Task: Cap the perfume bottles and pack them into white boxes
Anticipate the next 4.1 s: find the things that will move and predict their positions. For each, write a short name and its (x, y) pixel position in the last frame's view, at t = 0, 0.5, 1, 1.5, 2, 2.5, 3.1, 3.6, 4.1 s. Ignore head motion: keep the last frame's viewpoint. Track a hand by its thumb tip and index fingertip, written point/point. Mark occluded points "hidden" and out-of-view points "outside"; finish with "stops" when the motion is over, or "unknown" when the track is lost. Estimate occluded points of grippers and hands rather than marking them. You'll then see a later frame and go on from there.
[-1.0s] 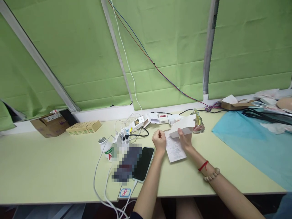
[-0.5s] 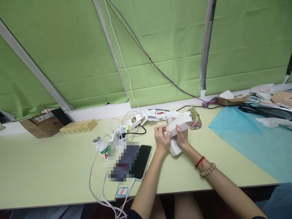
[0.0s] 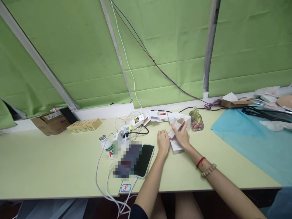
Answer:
white perfume box: (179, 127) (179, 125) (177, 125) (181, 125) (185, 124) (185, 123) (188, 122) (180, 123) (181, 122)
white perfume box: (177, 145) (177, 145) (177, 145) (176, 143) (171, 129) (172, 125) (169, 126) (155, 128) (159, 133)
left hand: (164, 131)/(168, 133) (164, 132)/(168, 136) (170, 133)/(169, 136) (172, 133)/(167, 127) (170, 131)/(169, 125) (173, 133)/(170, 128) (170, 130)/(164, 125) (149, 129)/(145, 126) (150, 128)/(150, 126)

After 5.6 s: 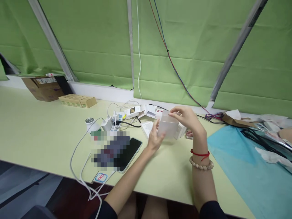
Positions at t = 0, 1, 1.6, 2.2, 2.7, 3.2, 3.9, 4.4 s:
white perfume box: (168, 125) (168, 127) (159, 123) (162, 123) (160, 122) (154, 121) (150, 120) (161, 119)
left hand: (163, 130)/(157, 118) (173, 139)/(160, 120) (167, 131)/(154, 121) (155, 122)/(170, 128) (155, 123)/(169, 133) (160, 128)/(148, 121) (158, 127)/(142, 121) (165, 131)/(152, 119)
right hand: (171, 113)/(170, 115) (171, 122)/(170, 124) (165, 119)/(163, 113) (163, 140)/(158, 113) (161, 136)/(159, 107) (155, 125)/(165, 103) (147, 125)/(151, 112) (160, 120)/(159, 114)

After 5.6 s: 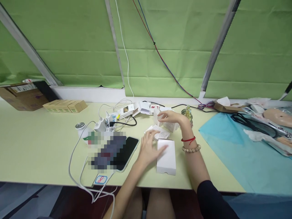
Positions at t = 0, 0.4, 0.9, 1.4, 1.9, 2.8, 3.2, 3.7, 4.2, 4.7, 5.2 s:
white perfume box: (166, 156) (166, 154) (156, 120) (152, 111) (150, 124) (155, 126) (151, 125) (144, 121) (140, 122) (139, 118) (163, 106)
left hand: (164, 145)/(160, 133) (171, 169)/(170, 149) (146, 117)/(141, 113) (163, 106)/(155, 99) (144, 124)/(156, 117) (163, 130)/(149, 122) (160, 128)/(145, 122) (155, 125)/(139, 122) (148, 126)/(133, 123) (143, 126)/(134, 121) (156, 129)/(147, 123)
right hand: (159, 121)/(158, 117) (159, 120)/(158, 115) (161, 131)/(151, 116) (159, 119)/(149, 106) (149, 131)/(142, 111) (150, 117)/(146, 109) (156, 122)/(148, 116) (146, 119)/(146, 111) (140, 124)/(147, 106) (131, 122)/(148, 102) (156, 106)/(169, 93)

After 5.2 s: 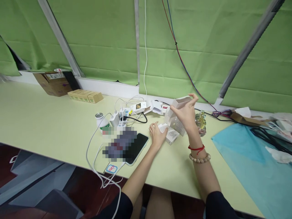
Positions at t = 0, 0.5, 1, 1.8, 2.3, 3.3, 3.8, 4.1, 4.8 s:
white perfume box: (179, 106) (178, 103) (166, 110) (165, 116) (167, 116) (161, 120) (161, 129) (162, 128) (165, 129)
white paper insert: (169, 133) (167, 127) (166, 126) (165, 125) (167, 126) hidden hidden hidden hidden
left hand: (166, 129)/(158, 122) (165, 126)/(161, 122) (166, 125)/(158, 118) (164, 125)/(159, 117) (166, 125)/(158, 117) (165, 124)/(157, 119) (152, 119)/(148, 120) (153, 119)/(153, 119) (157, 120)/(156, 123)
right hand: (172, 105)/(187, 94) (174, 100)/(188, 87) (166, 105)/(174, 99) (161, 111)/(167, 103) (165, 105)/(172, 103) (161, 121)/(161, 111) (163, 120)/(160, 113) (163, 120)/(158, 116) (163, 122)/(162, 118)

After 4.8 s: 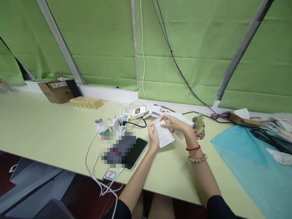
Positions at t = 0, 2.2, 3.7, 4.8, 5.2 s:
white perfume box: (164, 133) (164, 141) (170, 141) (168, 131) (168, 131)
left hand: (155, 124)/(155, 127) (164, 128)/(168, 133) (167, 128)/(168, 134) (172, 133)/(162, 124) (171, 132)/(163, 125)
right hand: (162, 126)/(160, 122) (185, 111)/(181, 108) (196, 129)/(199, 127) unknown

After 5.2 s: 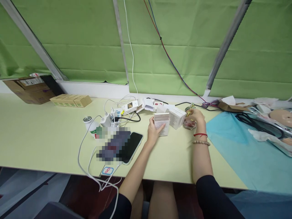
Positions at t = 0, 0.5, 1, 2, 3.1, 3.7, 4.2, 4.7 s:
glass perfume bottle with gold cap: (190, 112) (190, 111) (191, 103) (158, 114) (157, 118) (158, 119) (158, 120) (160, 122)
left hand: (165, 124)/(156, 118) (164, 123)/(156, 117) (160, 121)/(152, 117) (160, 122)/(154, 117) (159, 123)/(155, 116) (160, 122)/(157, 118) (160, 123)/(156, 119) (164, 127)/(155, 124)
right hand: (186, 118)/(187, 113) (187, 117)/(189, 111) (193, 102)/(196, 96) (161, 113)/(157, 107) (160, 122)/(157, 117) (158, 118)/(158, 119) (158, 122)/(159, 121) (162, 123)/(161, 122)

